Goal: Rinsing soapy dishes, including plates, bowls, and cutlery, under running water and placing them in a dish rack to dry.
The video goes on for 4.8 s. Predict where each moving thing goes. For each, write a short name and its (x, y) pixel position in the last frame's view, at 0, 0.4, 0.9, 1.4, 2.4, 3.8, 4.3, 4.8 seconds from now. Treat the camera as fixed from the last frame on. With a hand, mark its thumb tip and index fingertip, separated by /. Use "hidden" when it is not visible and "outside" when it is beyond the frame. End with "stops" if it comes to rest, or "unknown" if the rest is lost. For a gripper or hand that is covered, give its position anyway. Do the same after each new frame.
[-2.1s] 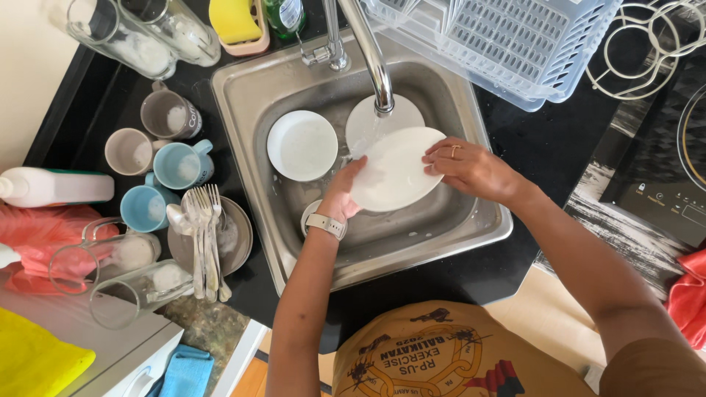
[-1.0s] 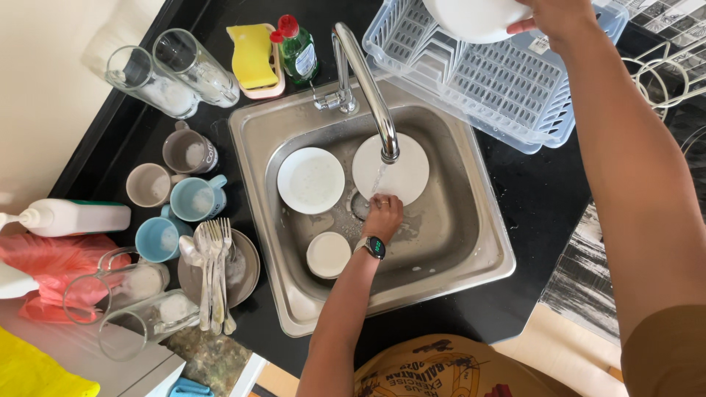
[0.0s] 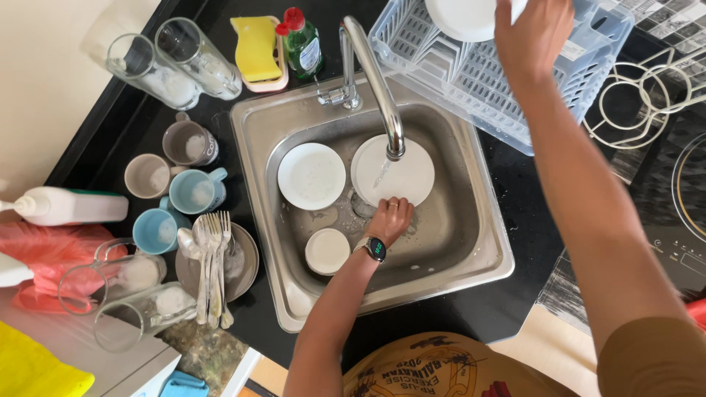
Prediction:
white plate: (393, 172) (388, 170) (391, 198) (365, 217) (374, 191) hidden hidden (470, 18)
white plate: hidden hidden hidden (420, 184) (420, 184) (420, 184) (401, 156) (396, 155)
left hand: (405, 206)/(403, 210) (390, 192)/(392, 188) (356, 200)/(362, 195) (322, 219)/(328, 208) (373, 231)/(380, 219) (388, 193)/(356, 185) (380, 196)/(359, 201) (372, 198)/(364, 201)

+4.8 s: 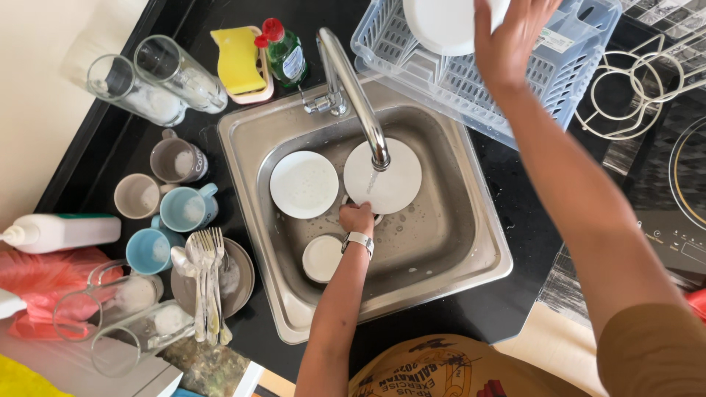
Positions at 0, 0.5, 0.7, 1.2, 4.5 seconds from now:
white plate: (383, 175) (393, 219) (387, 247) (348, 324) (444, 34)
white plate: hidden hidden (396, 154) (396, 154) (397, 179)
left hand: (368, 205)/(361, 208) (365, 212)/(361, 208) (359, 224)/(346, 210) (371, 238)/(373, 215) (375, 199)/(376, 183)
right hand: (473, 8)/outside (371, 169)/(366, 178) (367, 182)/(361, 185) (382, 185)/(382, 191) outside

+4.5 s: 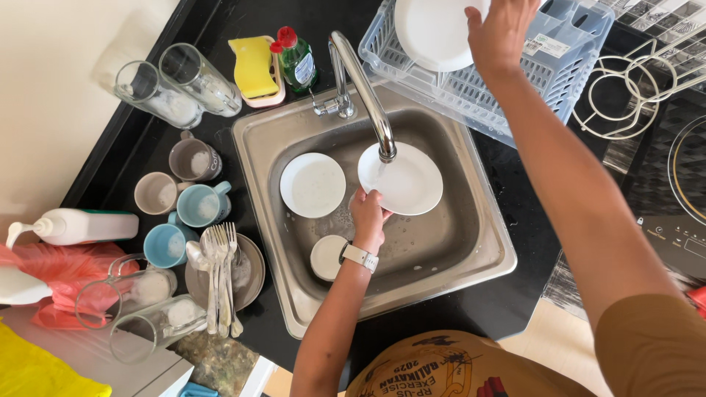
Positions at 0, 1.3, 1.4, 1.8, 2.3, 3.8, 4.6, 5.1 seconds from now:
white plate: (440, 28) (413, 61) (413, 61) (413, 61) (413, 61) hidden hidden hidden
white plate: (400, 179) (359, 187) (354, 188) (385, 205) (470, 77) (431, 57) stops
small white bowl: (329, 257) (329, 257) (329, 257) (329, 257) (329, 257) (331, 259) (359, 235) (365, 208)
left hand: (379, 197)/(380, 181) (326, 197)/(323, 176) (320, 201)/(316, 180) (346, 210)/(347, 192) (392, 186)/(397, 177) (354, 285)/(340, 234) (377, 252)/(364, 215) (396, 217)/(366, 195)
right hand: (471, 8)/outside (408, 189)/(392, 169) (400, 193)/(392, 162) (402, 200)/(409, 179) (491, 85)/(508, 44) unknown

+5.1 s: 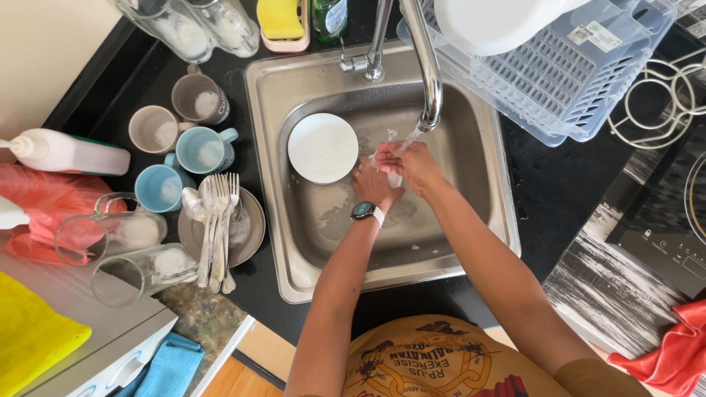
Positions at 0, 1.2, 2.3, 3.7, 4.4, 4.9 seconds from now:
small white bowl: (384, 173) (379, 174) (385, 182) (369, 209) (389, 197) (389, 179)
small white bowl: hidden hidden hidden (378, 172) (386, 150) (374, 157)
left hand: (405, 190)/(378, 163) (396, 177)/(392, 180) (362, 158)/(373, 164) (352, 207)/(351, 189) (375, 186)/(375, 169) (379, 155)/(365, 144)
right hand: (389, 143)/(380, 148) (388, 143)/(376, 146) (392, 145)/(387, 156) (394, 159)/(398, 152) (402, 146)/(391, 143) (397, 150)/(389, 138)

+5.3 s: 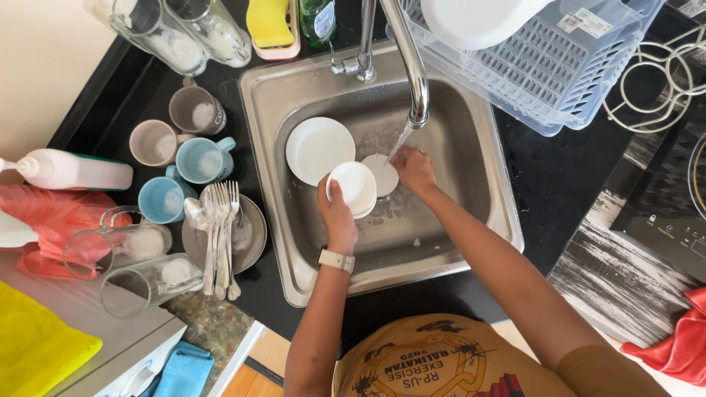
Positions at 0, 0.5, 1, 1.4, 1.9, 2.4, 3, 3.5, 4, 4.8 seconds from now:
small white bowl: (357, 210) (349, 219) (344, 244) (353, 244) (362, 226) (359, 214) (348, 216) (359, 214) (376, 184) (405, 228)
small white bowl: (351, 186) (346, 215) (341, 224) (349, 224) (358, 206) (356, 203) (343, 210) (353, 209) (371, 184) (403, 224)
small white bowl: (379, 174) (383, 170) (375, 172) (374, 165) (368, 167) (350, 194) (335, 206) (347, 205) (364, 183) (400, 221)
small white bowl: hidden (379, 184) (379, 184) (379, 184) (379, 184) (380, 173) (372, 174) (371, 159) (384, 165) (395, 217)
left hand: (333, 181)/(333, 172) (333, 204)/(339, 192) (325, 218)/(330, 203) (333, 222)/(335, 203) (344, 206)/(342, 185) (338, 186)/(333, 178) (321, 198)/(332, 190) (336, 195)/(343, 189) (351, 167)/(361, 160) (400, 202)/(411, 208)
right hand: (391, 159)/(398, 162) (402, 159)/(405, 160) (393, 169)/(390, 162) (390, 157)/(388, 157) (383, 159)/(380, 156) (379, 162)/(376, 159) (389, 167)/(385, 155) (390, 157)/(376, 154) (400, 161)/(386, 144) (412, 239)/(407, 209)

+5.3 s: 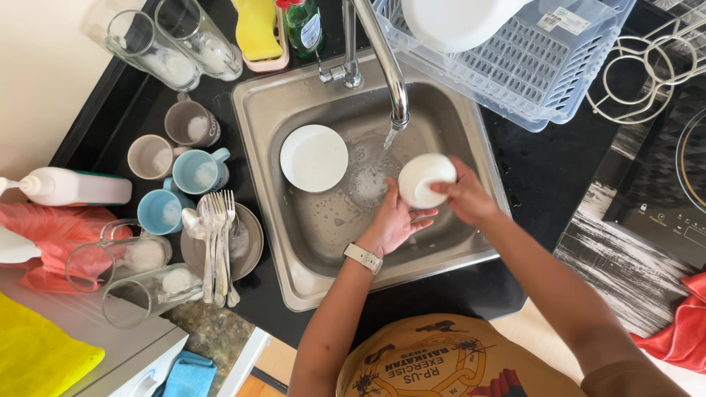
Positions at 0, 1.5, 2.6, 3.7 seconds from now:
small white bowl: (427, 181) (408, 20) stops
small white bowl: (427, 181) (412, 8) hidden hidden
small white bowl: (427, 181) (415, 8) hidden hidden
small white bowl: (427, 181) (419, 8) hidden hidden
bunch of forks and spoons: (214, 244) (214, 244) (221, 214) (375, 187)
left hand: (389, 175)/(427, 186) (375, 222)/(383, 216) (238, 233)/(217, 220) (366, 180)/(358, 169)

